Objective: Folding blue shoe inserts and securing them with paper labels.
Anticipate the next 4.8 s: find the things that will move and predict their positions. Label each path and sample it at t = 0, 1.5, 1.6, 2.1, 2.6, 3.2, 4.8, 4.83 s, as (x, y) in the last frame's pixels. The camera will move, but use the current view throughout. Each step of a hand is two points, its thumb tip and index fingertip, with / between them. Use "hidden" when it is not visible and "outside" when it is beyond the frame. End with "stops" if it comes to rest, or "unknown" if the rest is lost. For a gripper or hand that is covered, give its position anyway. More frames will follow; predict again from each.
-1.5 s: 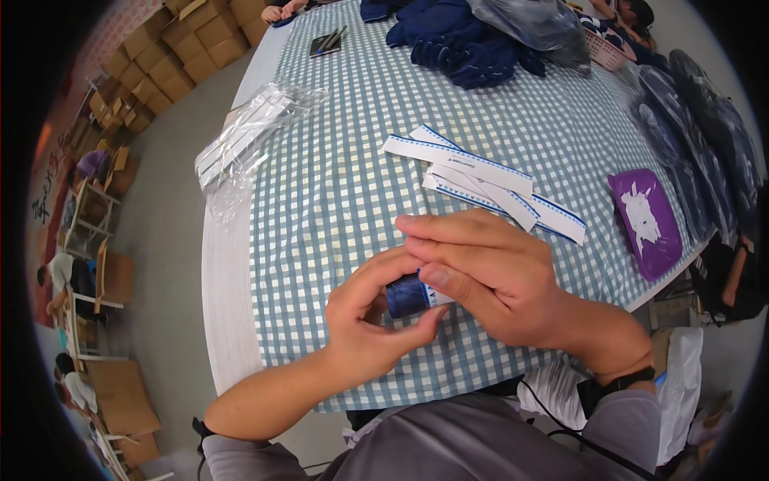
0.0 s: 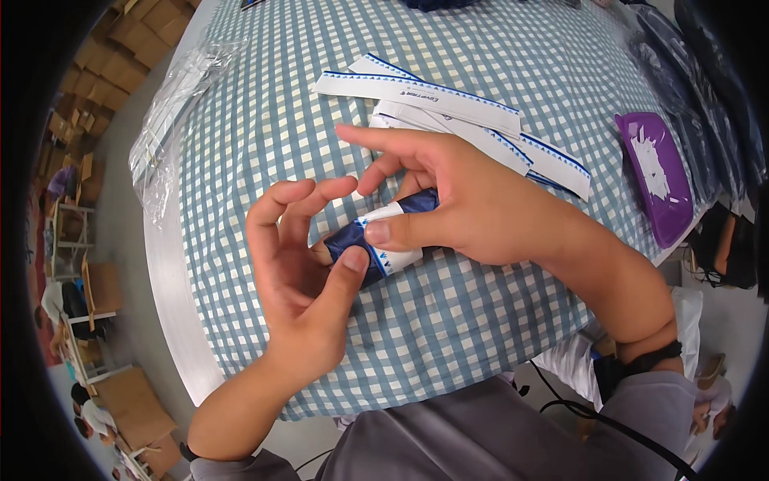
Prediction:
rolled blue shoe insert with white paper label: (387, 237) outside outside outside outside (266, 205) (161, 244) (163, 233)
left hand: (352, 255)/(296, 173) outside/(162, 424) outside/(115, 439) outside/(93, 423) outside/(199, 466) (229, 248)/(241, 124) (161, 303)/(186, 186) (156, 278)/(174, 176)
right hand: (371, 237)/(346, 144) outside outside outside unknown

